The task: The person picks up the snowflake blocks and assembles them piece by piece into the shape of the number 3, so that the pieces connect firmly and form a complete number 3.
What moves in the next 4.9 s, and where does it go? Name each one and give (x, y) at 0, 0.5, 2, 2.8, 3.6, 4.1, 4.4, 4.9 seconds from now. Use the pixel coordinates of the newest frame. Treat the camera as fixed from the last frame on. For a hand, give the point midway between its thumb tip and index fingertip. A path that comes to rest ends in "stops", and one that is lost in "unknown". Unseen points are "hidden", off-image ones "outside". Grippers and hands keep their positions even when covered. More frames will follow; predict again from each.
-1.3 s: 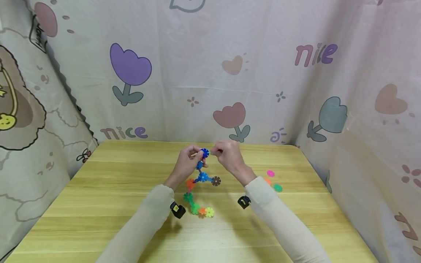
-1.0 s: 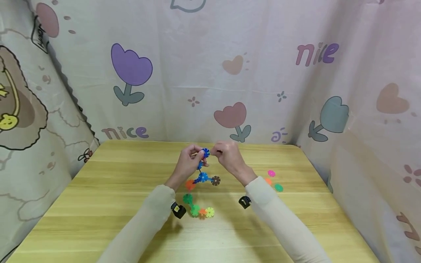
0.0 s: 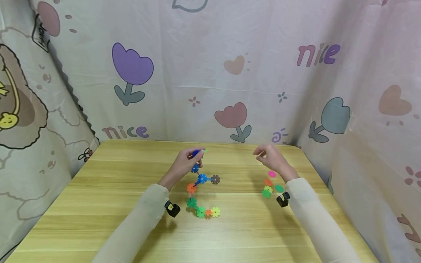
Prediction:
pink snowflake block: (272, 174) (272, 174) (267, 168) (237, 154) (218, 151) (214, 152) stops
right hand: (252, 158) (266, 170) (264, 169) (232, 153) (212, 150) (208, 150) stops

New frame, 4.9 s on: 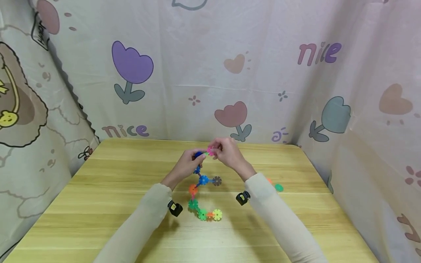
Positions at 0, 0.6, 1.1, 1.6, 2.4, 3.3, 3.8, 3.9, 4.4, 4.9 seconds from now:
pink snowflake block: (211, 150) (204, 147) stops
orange snowflake block: (270, 181) (270, 181) (270, 181) (266, 181) (261, 171) (245, 158) (231, 151) (229, 150) (221, 149) (214, 149)
left hand: (202, 154) (195, 147) (197, 147) stops
right hand: (206, 150) (245, 161) (265, 183) (263, 184) (258, 172) (241, 158) (227, 151) (225, 151) (217, 150) (211, 150)

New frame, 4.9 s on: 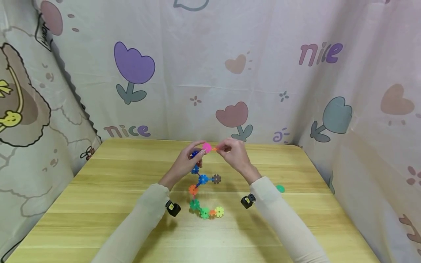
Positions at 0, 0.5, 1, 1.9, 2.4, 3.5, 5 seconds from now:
orange snowflake block: (215, 149) (216, 149) (215, 150) (214, 151) (214, 151) (207, 151) (209, 152)
light green snowflake block: (267, 193) (267, 193) (267, 193) (267, 193) (267, 193) (267, 193) (248, 172)
right hand: (213, 150) (213, 151) (212, 151) (211, 152) (214, 152) (261, 194) (244, 173)

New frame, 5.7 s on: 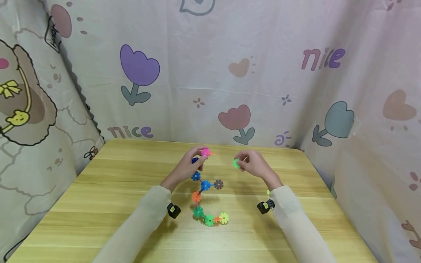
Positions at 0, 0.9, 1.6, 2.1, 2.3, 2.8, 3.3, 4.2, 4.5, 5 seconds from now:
multicolored snowflake block assembly: (205, 186) (205, 186) (206, 186) (206, 187) (206, 188) (207, 190) (208, 190) (204, 191) stops
pink snowflake block: (206, 153) (206, 154) (206, 154) (206, 155) (206, 155) (207, 156) (206, 155) (199, 157) (193, 160) (192, 159)
orange snowflake block: (212, 154) (214, 154) (214, 155) (213, 156) (213, 156) (213, 157) (211, 156) (204, 157) (200, 158) hidden
light green snowflake block: (237, 164) (224, 156) (221, 155) (219, 156) (219, 156) (218, 157) (218, 155) (211, 157) (207, 157) (205, 156)
right hand: (233, 163) (219, 155) (216, 154) (214, 154) (214, 154) (213, 153) (215, 153) (259, 176) (267, 187) (269, 196)

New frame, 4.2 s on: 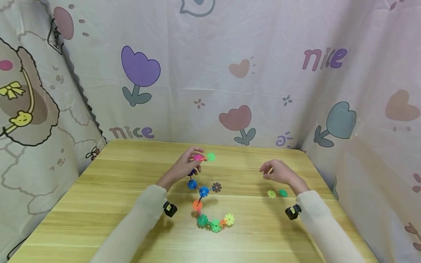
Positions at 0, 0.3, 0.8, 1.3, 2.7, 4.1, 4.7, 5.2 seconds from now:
yellow snowflake block: (272, 194) (272, 194) (270, 194) (263, 186) (226, 161) (215, 157) stops
right hand: (259, 176) (268, 188) (269, 197) (261, 186) (222, 161) (211, 160) (210, 158) (233, 161)

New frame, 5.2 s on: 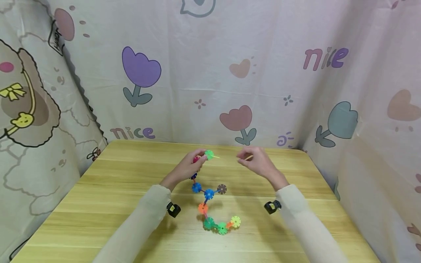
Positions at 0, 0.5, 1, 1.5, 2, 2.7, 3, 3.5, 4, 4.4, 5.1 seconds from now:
teal green snowflake block: (284, 193) (284, 193) (284, 193) (280, 192) (274, 186) (254, 172) (243, 165) (225, 160) (222, 159) (221, 160) (218, 164)
right hand: (234, 161) (272, 189) (281, 196) (279, 196) (271, 190) (249, 172) (238, 165) (220, 159) (217, 159) (216, 161) (212, 162)

